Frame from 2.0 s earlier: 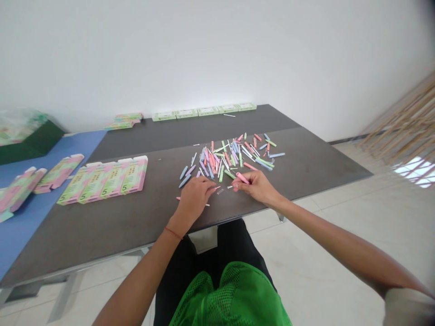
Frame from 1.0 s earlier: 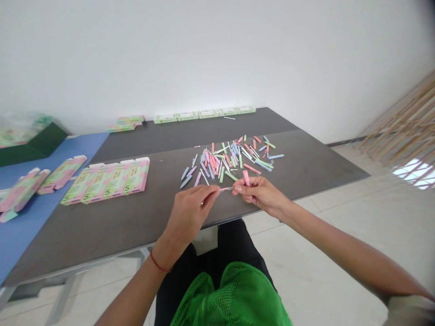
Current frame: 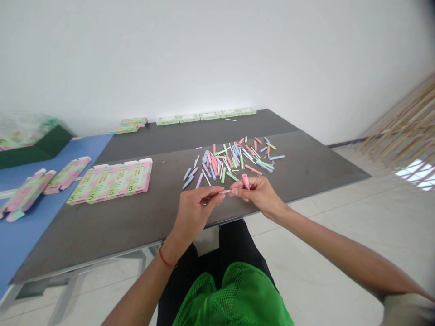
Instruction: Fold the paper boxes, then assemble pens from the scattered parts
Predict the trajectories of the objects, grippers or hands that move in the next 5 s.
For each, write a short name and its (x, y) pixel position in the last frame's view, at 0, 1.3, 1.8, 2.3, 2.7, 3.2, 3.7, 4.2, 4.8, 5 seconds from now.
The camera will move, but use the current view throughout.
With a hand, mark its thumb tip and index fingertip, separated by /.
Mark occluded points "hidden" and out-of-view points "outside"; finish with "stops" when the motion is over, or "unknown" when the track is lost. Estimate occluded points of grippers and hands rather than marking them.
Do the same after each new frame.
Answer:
pink pen rear barrel: (245, 182) (239, 210) (239, 221) (234, 208) (237, 198) (233, 205) (231, 210) (229, 230) (221, 221) (221, 223)
pink pen front barrel: hidden hidden hidden (235, 215) (238, 207) (234, 217) (227, 230) (219, 248) (191, 228) (196, 229)
white pen refill: hidden hidden hidden (204, 202) (205, 197) (212, 206) (217, 214) hidden hidden hidden
left hand: (224, 196)/(226, 193) (227, 218)/(234, 211) (222, 223)/(225, 198) (197, 203)/(199, 201) (197, 200)/(199, 200) (201, 212)/(205, 207) (205, 224)/(213, 217) (224, 243)/(226, 237) (206, 228)/(209, 224) (207, 230)/(211, 223)
right hand: (231, 191)/(231, 191) (232, 218)/(227, 219) (234, 231)/(227, 225) (230, 214)/(227, 213) (232, 204)/(230, 205) (225, 213)/(222, 212) (223, 219)/(221, 217) (225, 240)/(222, 239) (215, 228)/(213, 225) (213, 227)/(212, 229)

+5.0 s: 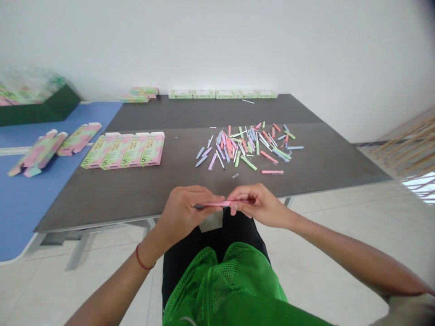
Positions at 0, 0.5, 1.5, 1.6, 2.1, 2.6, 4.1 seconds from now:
pink pen front barrel: (211, 205) (220, 198) (214, 200) (209, 199) (216, 200) (212, 197) (220, 204)
left hand: (222, 208)/(226, 202) (220, 203)/(224, 195) (215, 203)/(214, 201) (217, 206)/(215, 199) (212, 199)/(215, 202) (214, 202)/(216, 192) (210, 206)/(220, 202)
right hand: (229, 205)/(226, 207) (224, 198)/(228, 208) (225, 203)/(227, 211) (225, 204)/(226, 211) (225, 203)/(231, 212) (226, 201)/(229, 212) (228, 206)/(239, 213)

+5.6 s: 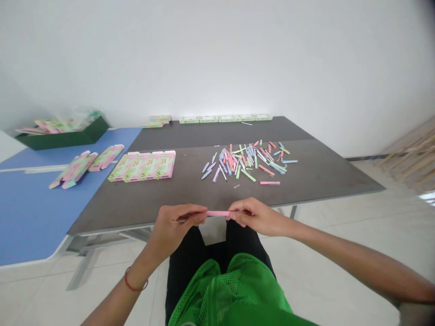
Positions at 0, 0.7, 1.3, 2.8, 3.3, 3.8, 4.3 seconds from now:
pink pen rear barrel: (228, 214) (246, 209) (247, 196) (243, 203) (241, 207) (237, 208) (240, 216)
pink pen front barrel: (211, 214) (221, 213) (233, 213) (238, 220) (237, 223) (234, 222) (239, 225)
left hand: (207, 215)/(209, 211) (213, 219)/(210, 213) (228, 226)/(227, 224) (238, 234)/(235, 219) (238, 232)/(240, 226) (241, 223)/(237, 219) (243, 225)/(244, 232)
right hand: (230, 216)/(229, 223) (256, 212)/(253, 203) (253, 192)/(256, 182) (248, 175)/(255, 183) (244, 178)/(250, 186) (237, 173)/(246, 187) (238, 176)/(249, 192)

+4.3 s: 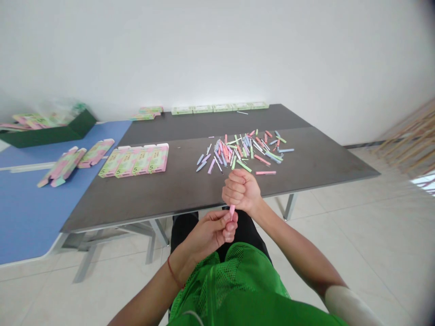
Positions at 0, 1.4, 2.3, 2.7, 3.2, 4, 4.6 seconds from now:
pink pen rear barrel: (232, 207) (221, 202) (223, 204) stops
pink pen front barrel: (232, 216) (208, 203) (208, 206) (211, 205) (208, 207) (211, 207) (207, 207)
left hand: (236, 216)/(237, 222) (210, 203)/(209, 207) (212, 210)/(209, 204) (211, 207)/(211, 211) (211, 211)/(210, 206) (208, 208)/(211, 207) (211, 210)/(211, 200)
right hand: (230, 167)/(242, 183) (229, 206)/(221, 201) (231, 207)/(224, 203) (231, 206)/(224, 202) (230, 208)/(223, 204) stops

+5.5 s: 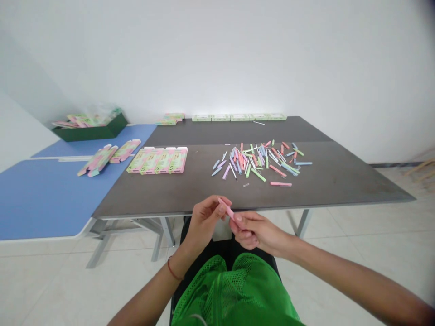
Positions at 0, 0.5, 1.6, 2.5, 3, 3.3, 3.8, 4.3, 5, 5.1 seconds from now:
pink pen rear barrel: (232, 216) (226, 189) (224, 194) (242, 187) (240, 190) (239, 187) (238, 185) (239, 190) (243, 183) (244, 183)
pink pen front barrel: (224, 205) (228, 178) (220, 175) (228, 193) (232, 203) (233, 203) (232, 200) (229, 191) (229, 185) (231, 185)
left hand: (227, 205)/(229, 208) (231, 177)/(231, 186) (222, 163)/(223, 170) (226, 200)/(222, 199) (236, 212)/(229, 217) (236, 213)/(230, 217) (235, 208)/(230, 216) (226, 194)/(222, 197) (223, 187)/(219, 193) (223, 187)/(219, 193)
right hand: (234, 216)/(238, 232) (224, 189)/(225, 196) (221, 207)/(221, 180) (250, 180)/(244, 183) (243, 171)/(249, 184) (243, 166)/(242, 181) (241, 167)/(239, 181) (239, 189)/(241, 202) (245, 179)/(240, 181) (246, 174)/(244, 188)

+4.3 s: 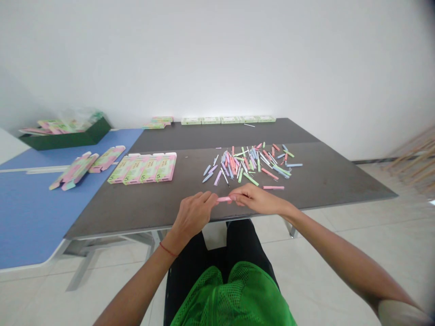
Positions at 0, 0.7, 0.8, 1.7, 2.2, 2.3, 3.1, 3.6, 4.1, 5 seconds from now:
pink pen rear barrel: (231, 198) (235, 190) (236, 190) (241, 189) (264, 182) (273, 179) (298, 185) (300, 188) stops
pink pen front barrel: (221, 199) (221, 192) (222, 192) (226, 191) (221, 191) (222, 191) (227, 197) (225, 198) (226, 200) (229, 200)
white pen refill: hidden hidden hidden hidden (234, 188) (235, 188) (239, 195) (237, 196) (237, 197) (241, 198)
left hand: (217, 202)/(214, 206) (214, 195)/(211, 201) (215, 195)/(211, 201) (218, 194)/(214, 200) (216, 193)/(212, 200) (217, 194)/(213, 201) (223, 197)/(220, 206) (222, 199)/(219, 207) (222, 200)/(221, 206) (226, 203)/(223, 206)
right hand: (231, 198)/(233, 210) (236, 186)/(232, 188) (238, 180)/(237, 195) (243, 195)/(238, 180) (265, 183)/(263, 179) (271, 181)/(272, 178) (295, 185)/(295, 184) (322, 165)/(319, 164) (312, 163)/(310, 160) (302, 168)/(300, 165)

